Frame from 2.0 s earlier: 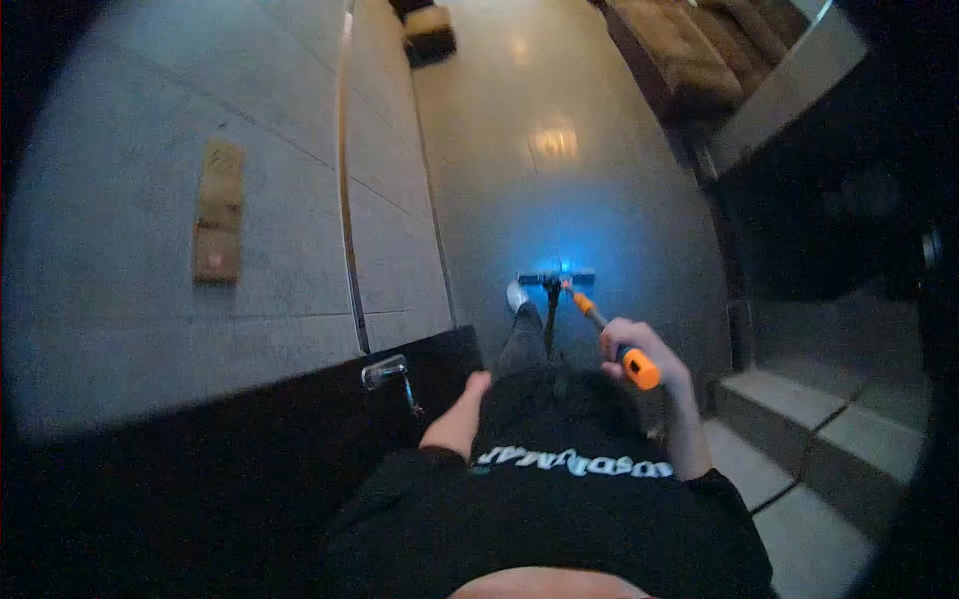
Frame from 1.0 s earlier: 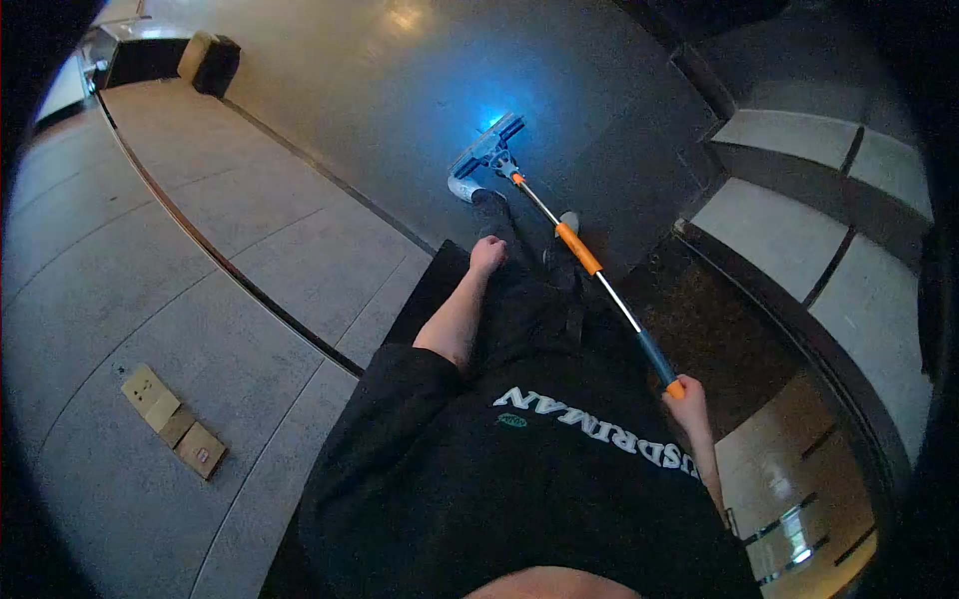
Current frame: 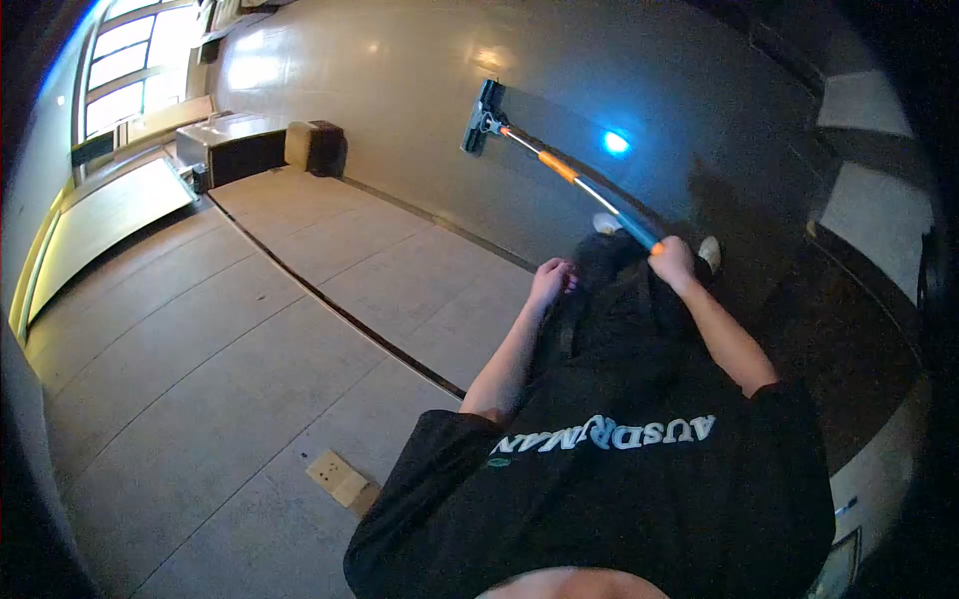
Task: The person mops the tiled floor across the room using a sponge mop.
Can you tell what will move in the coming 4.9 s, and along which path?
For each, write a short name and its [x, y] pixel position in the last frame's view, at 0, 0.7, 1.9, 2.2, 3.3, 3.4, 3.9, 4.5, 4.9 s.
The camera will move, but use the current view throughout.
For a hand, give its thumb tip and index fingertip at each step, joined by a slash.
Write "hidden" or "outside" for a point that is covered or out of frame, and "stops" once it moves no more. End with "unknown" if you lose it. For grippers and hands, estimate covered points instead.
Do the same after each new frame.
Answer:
sponge mop with orange and teal handle: [559, 166] [401, 100] [265, 93] [238, 88] [203, 88] [200, 85] [194, 82] [186, 82] [180, 79]
left hand: [566, 266]/[573, 268] [475, 131]/[484, 141] [288, 94]/[289, 95] [250, 91]/[250, 92] [211, 87]/[212, 88] [207, 84]/[208, 85] [199, 78]/[201, 78] [188, 80]/[189, 80] [181, 76]/[182, 76]
right hand: [656, 258]/[662, 254] [469, 151]/[479, 150] [279, 109]/[281, 106] [248, 105]/[251, 103] [201, 98]/[206, 94] [200, 95]/[202, 93] [190, 87]/[195, 84] [185, 87]/[188, 83] [179, 81]/[183, 79]

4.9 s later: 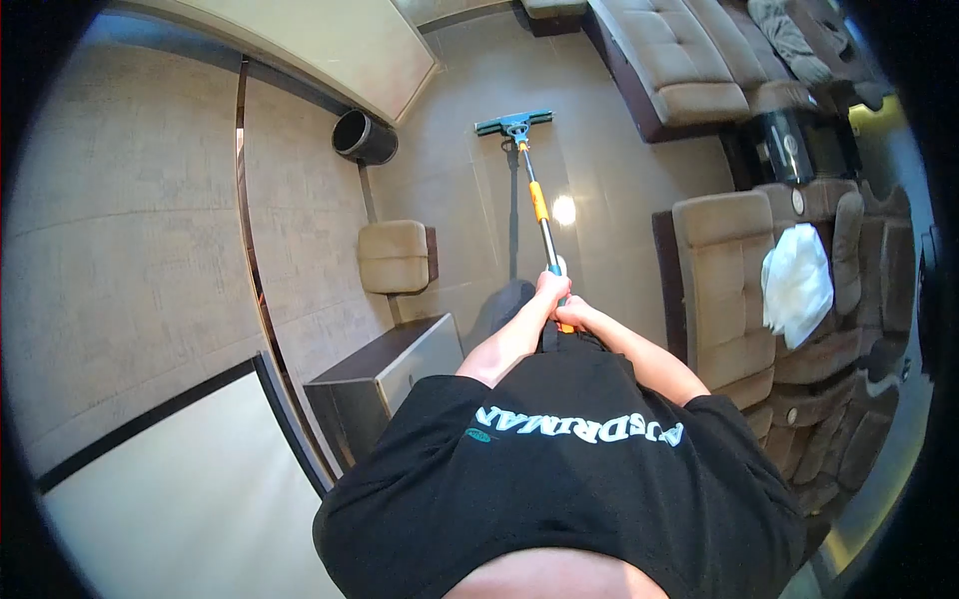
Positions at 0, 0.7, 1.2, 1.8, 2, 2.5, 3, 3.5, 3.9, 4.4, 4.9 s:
sponge mop with orange and teal handle: [538, 201] [484, 17] outside outside [470, 13] [496, 107] [596, 236] [680, 268] [691, 281] [683, 402] [708, 389]
left hand: [566, 282]/[565, 285] [507, 67]/[506, 70] [497, 5]/[495, 10] [478, 20]/[475, 23] [487, 46]/[481, 50] [537, 161]/[532, 165] [761, 187]/[766, 189] [704, 185]/[708, 181] [704, 207]/[703, 200] [691, 353]/[692, 351] [714, 325]/[718, 322]
right hand: [551, 314]/[553, 302] [490, 82]/[499, 86] [475, 9]/[479, 15] [482, 4]/[488, 15] [515, 11]/[521, 20] [565, 50]/[575, 56] [535, 125]/[538, 124] [576, 211]/[577, 207] [564, 120]/[565, 117] [650, 244]/[651, 240] [653, 195]/[653, 192]

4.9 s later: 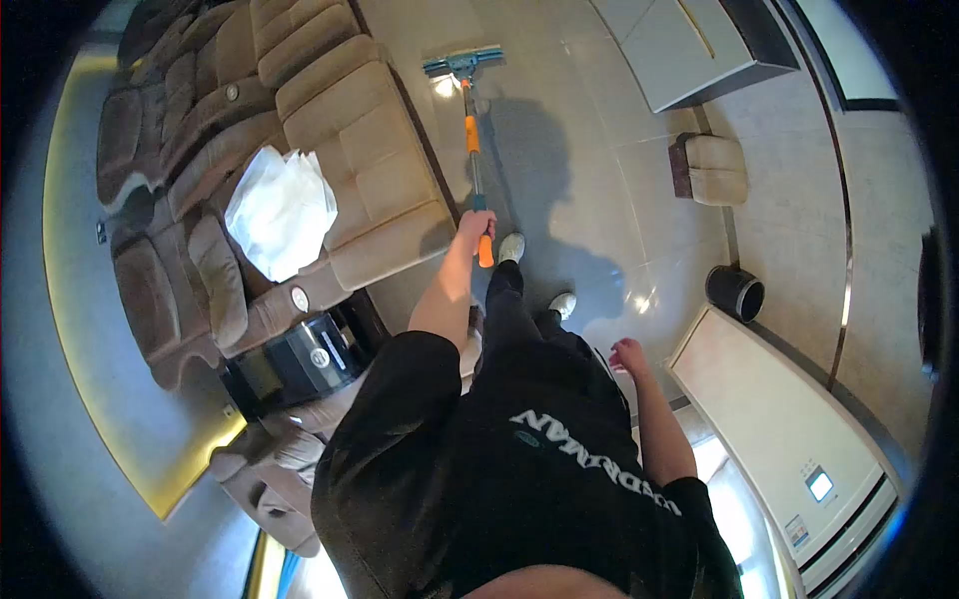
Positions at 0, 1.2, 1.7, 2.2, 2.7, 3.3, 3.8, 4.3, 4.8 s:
sponge mop with orange and teal handle: [472, 135] [599, 362] [589, 313] [571, 431] [544, 490] [546, 476] [547, 462] [550, 479] [580, 514]
left hand: [495, 217]/[492, 223] [581, 458]/[578, 453] [593, 386]/[591, 388] [562, 496]/[556, 487] [542, 545]/[538, 538] [547, 527]/[540, 519] [563, 495]/[558, 487] [559, 527]/[552, 522] [591, 571]/[590, 571]
right hand: [616, 347]/[613, 349] [688, 382]/[686, 384] [657, 389]/[655, 389] [649, 457]/[647, 460] [625, 486]/[625, 487] [631, 476]/[631, 476] [613, 478]/[612, 478] [614, 471]/[615, 471] [638, 444]/[639, 446]

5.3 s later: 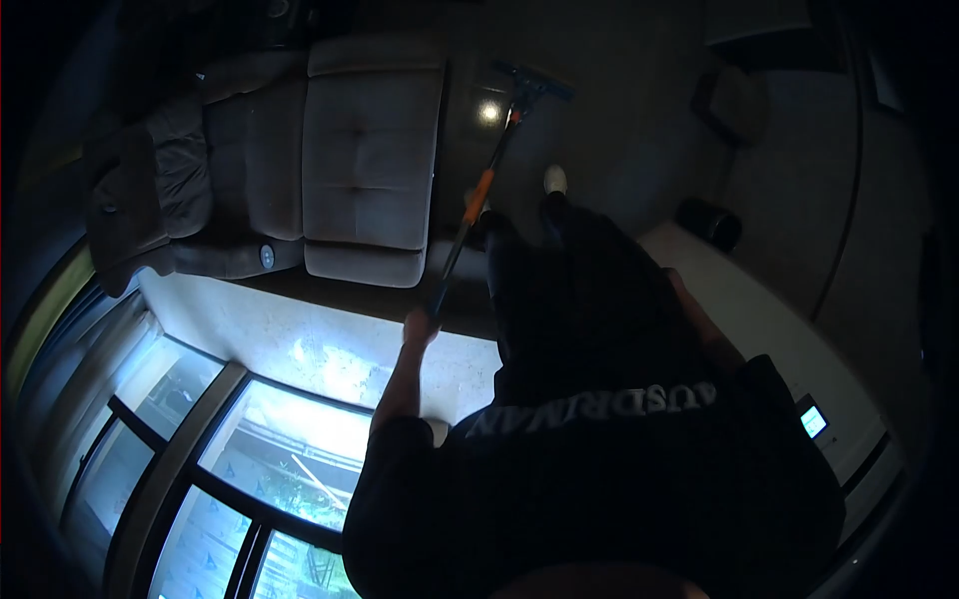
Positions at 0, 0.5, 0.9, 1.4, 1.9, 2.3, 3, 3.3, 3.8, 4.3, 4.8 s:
sponge mop with orange and teal handle: [478, 196] [563, 69] [583, 53] outside outside outside hidden hidden hidden hidden hidden
left hand: [434, 318]/[428, 314] [593, 162]/[592, 167] [596, 154]/[588, 161] [650, 66]/[647, 65] outside outside unknown
right hand: [652, 277]/[652, 277] [575, 201]/[568, 208] [570, 183]/[572, 190] [652, 67]/[655, 72] outside outside unknown

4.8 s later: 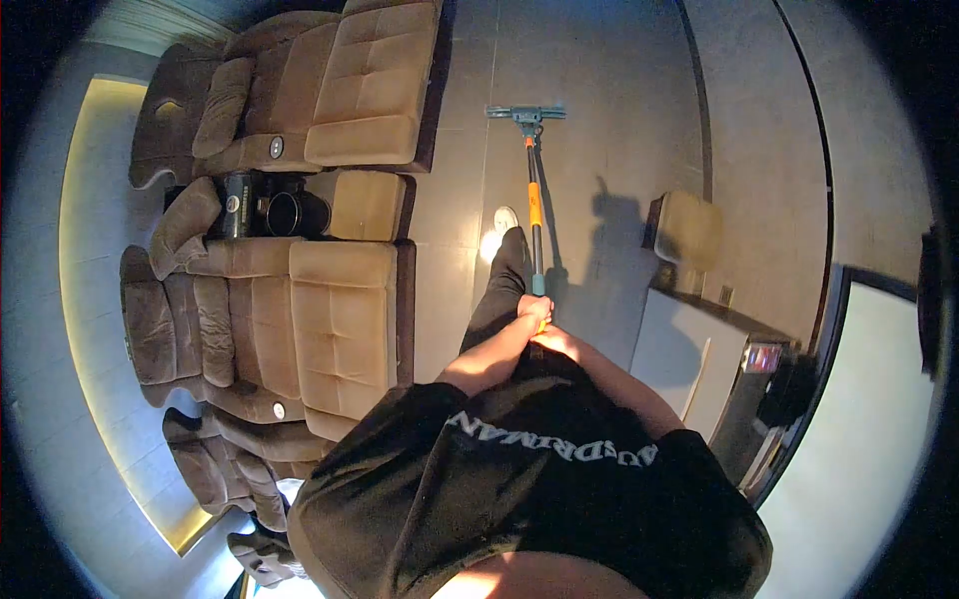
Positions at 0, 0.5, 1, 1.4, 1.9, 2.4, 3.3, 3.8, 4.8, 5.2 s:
sponge mop with orange and teal handle: [535, 204] [530, 71] outside outside outside outside outside outside [469, 4] [474, 63]
left hand: [549, 304]/[550, 308] [549, 159]/[548, 168] [560, 36]/[553, 40] [548, 34]/[546, 36] outside outside outside outside [466, 4]/[473, 17] [486, 92]/[497, 117]
right hand: [526, 337]/[519, 333] [525, 166]/[522, 166] [538, 34]/[535, 37] outside outside outside outside outside [489, 49]/[502, 53] [491, 117]/[503, 125]

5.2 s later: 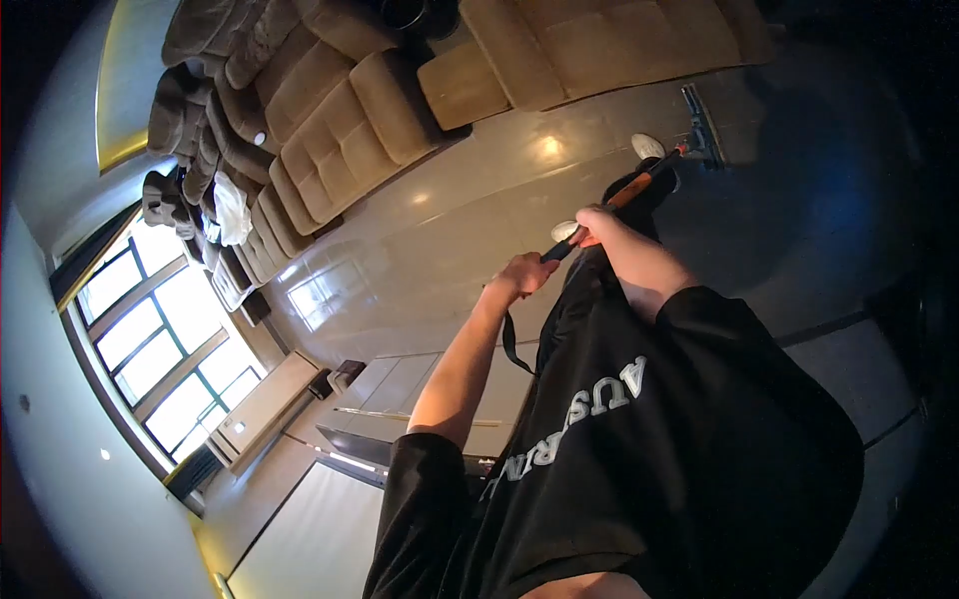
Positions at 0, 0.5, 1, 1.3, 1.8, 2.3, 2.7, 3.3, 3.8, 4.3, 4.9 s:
sponge mop with orange and teal handle: [629, 190] [482, 233] [345, 287] [349, 282] [304, 304] [284, 311] [271, 326] [240, 342] [231, 341] [230, 335] [222, 326]
left hand: [557, 264]/[538, 276] [415, 305]/[408, 315] [347, 319]/[346, 326] [324, 330]/[325, 334] [283, 344]/[283, 350] [266, 346]/[269, 349] [256, 358]/[258, 361] [241, 357]/[242, 360] [232, 355]/[235, 355] [221, 354]/[223, 355] [214, 342]/[215, 343]
right hand: [580, 215]/[579, 226] [454, 258]/[453, 265] [317, 314]/[325, 322] [346, 297]/[350, 305] [304, 311]/[308, 315] [293, 321]/[296, 324] [279, 334]/[282, 335] [233, 349]/[237, 352] [227, 347]/[232, 349] [232, 338]/[237, 340] [221, 327]/[224, 331]

